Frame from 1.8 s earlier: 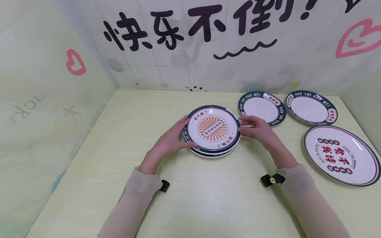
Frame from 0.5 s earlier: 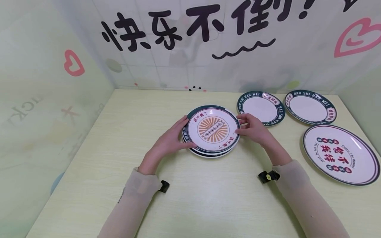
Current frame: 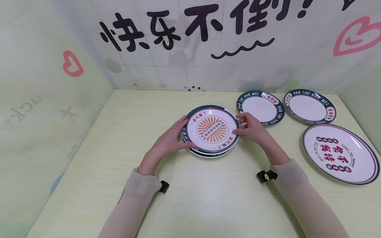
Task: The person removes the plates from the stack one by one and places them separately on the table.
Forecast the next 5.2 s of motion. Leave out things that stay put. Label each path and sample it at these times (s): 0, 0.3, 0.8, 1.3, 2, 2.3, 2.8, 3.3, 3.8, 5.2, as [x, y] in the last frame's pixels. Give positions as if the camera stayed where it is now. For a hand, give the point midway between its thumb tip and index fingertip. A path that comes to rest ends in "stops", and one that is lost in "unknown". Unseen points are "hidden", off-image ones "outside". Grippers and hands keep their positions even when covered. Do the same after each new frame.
white plate with orange sunburst: [213, 129] [213, 129] [215, 129] [218, 130] [223, 130] [224, 130] [229, 130] [241, 129] [256, 131] [272, 144]
right hand: [229, 124] [230, 124] [231, 124] [234, 124] [239, 123] [240, 123] [247, 121] [261, 121] [274, 124] [290, 136]

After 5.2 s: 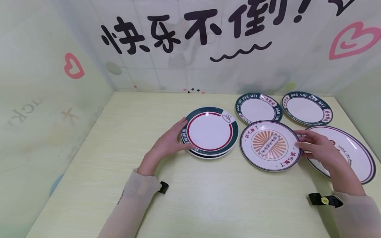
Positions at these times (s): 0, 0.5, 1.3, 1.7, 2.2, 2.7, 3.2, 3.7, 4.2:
white plate with orange sunburst: [270, 145] [268, 146] [264, 153] stops
right hand: [288, 137] [287, 137] [283, 136] [281, 130] [273, 124] [262, 123] [250, 123] [234, 128] [227, 134]

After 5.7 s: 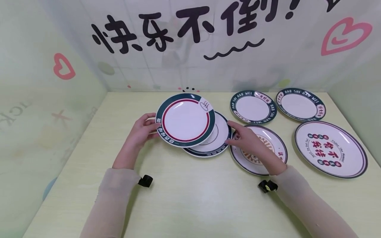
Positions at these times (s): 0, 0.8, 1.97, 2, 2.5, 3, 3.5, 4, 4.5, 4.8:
green-rimmed plate with red ring: [185, 120] [179, 114] [167, 106] [167, 106] [162, 105] [161, 106] [164, 107] stops
left hand: [154, 118] [149, 116] [139, 113] [139, 113] [136, 113] [135, 114] [138, 114] stops

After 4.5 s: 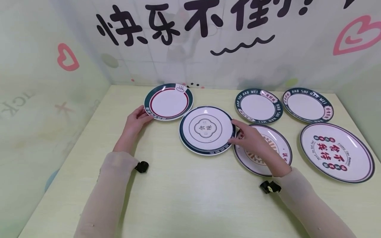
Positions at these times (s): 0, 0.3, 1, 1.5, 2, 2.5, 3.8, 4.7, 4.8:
left hand: [142, 110] [142, 110] [152, 107] [164, 113] [172, 117] [176, 120] [179, 125] [175, 124] [174, 124]

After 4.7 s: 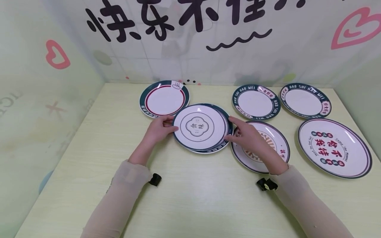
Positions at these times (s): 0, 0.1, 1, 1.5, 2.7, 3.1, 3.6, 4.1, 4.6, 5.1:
white plate with black flower emblem: [198, 127] [197, 127] [191, 127] [182, 119] [142, 102] [134, 101] [126, 101] [120, 103] [116, 105] [114, 103]
left hand: [171, 123] [170, 122] [163, 120] [152, 116] [116, 109] [111, 110] [104, 111] [100, 115] [97, 117] [97, 116]

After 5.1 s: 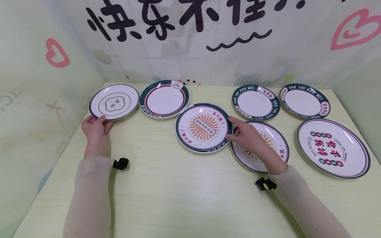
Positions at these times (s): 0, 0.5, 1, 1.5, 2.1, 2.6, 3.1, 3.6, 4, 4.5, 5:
left hand: [97, 115] [97, 114] [97, 114] [98, 116] [95, 117] [98, 115] [104, 113] [110, 110] [116, 109] [123, 109] [134, 110]

